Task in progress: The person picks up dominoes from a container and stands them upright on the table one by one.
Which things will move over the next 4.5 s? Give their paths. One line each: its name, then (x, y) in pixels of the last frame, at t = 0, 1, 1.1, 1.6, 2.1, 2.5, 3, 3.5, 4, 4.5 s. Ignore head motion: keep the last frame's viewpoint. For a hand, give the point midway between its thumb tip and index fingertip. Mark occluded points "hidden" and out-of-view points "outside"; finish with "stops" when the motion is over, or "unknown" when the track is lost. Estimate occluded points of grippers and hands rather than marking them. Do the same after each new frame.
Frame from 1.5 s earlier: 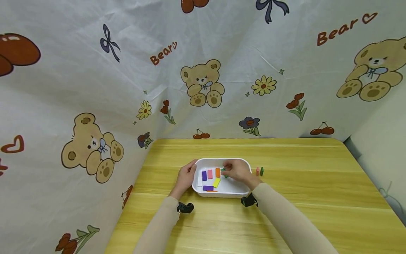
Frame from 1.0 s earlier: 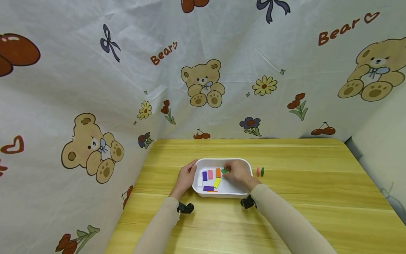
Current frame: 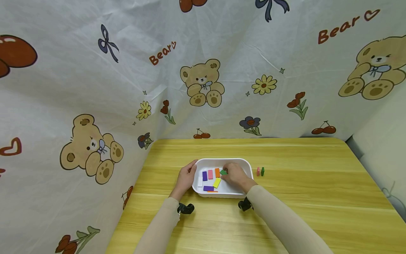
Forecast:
green domino: (223, 172) (223, 174) (223, 175) (223, 175) (222, 173) (222, 170) (225, 171) (225, 170) (228, 170) (234, 168)
right hand: (225, 175) (225, 176) (224, 177) (224, 177) (224, 175) (224, 171) (226, 173) (226, 172) (230, 172) (236, 171)

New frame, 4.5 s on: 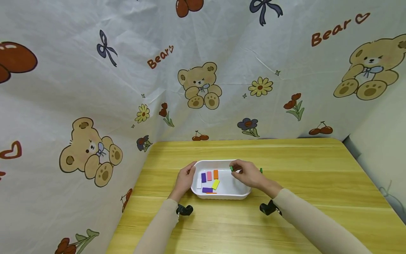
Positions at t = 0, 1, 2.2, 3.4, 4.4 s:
green domino: (232, 169) (245, 164) (263, 162) (267, 167) (266, 170)
right hand: (234, 171) (248, 167) (265, 163) (269, 168) (269, 171)

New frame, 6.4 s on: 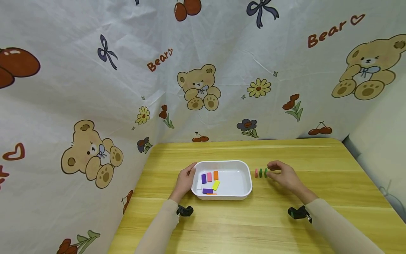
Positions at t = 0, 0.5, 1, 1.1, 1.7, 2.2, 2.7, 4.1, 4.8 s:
right hand: (270, 170) (267, 170) (261, 170) (259, 170) (250, 171) (242, 171) (234, 173) (223, 175) (219, 178)

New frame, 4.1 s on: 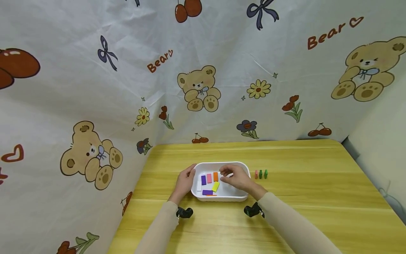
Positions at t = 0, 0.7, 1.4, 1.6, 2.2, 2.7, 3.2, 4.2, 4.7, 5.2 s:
right hand: (223, 176) (219, 179) (218, 185) (217, 186) (217, 190) (217, 191) (218, 193) (219, 193) (219, 191) (218, 186)

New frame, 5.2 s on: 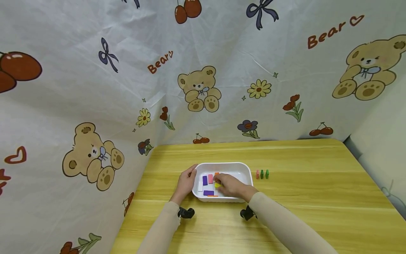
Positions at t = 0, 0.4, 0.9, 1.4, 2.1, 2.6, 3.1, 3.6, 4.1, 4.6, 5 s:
yellow domino: (217, 186) (217, 184) (219, 181) (223, 181) (227, 178) (232, 176) (239, 172) (244, 169) (244, 169) (247, 167) (252, 165)
right hand: (219, 186) (219, 186) (222, 185) (225, 183) (229, 181) (234, 179) (240, 174) (244, 172) (246, 170) (247, 169) (253, 167)

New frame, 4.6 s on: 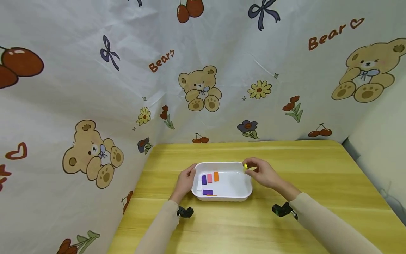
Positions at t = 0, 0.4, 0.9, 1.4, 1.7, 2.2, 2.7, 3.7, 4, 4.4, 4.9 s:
yellow domino: (246, 167) (251, 165) (261, 164) (268, 163) (269, 165) (271, 166) (271, 170) stops
right hand: (246, 169) (252, 167) (262, 165) (270, 164) (272, 165) (273, 167) (273, 171) (273, 174) (272, 174) (272, 171) (273, 170)

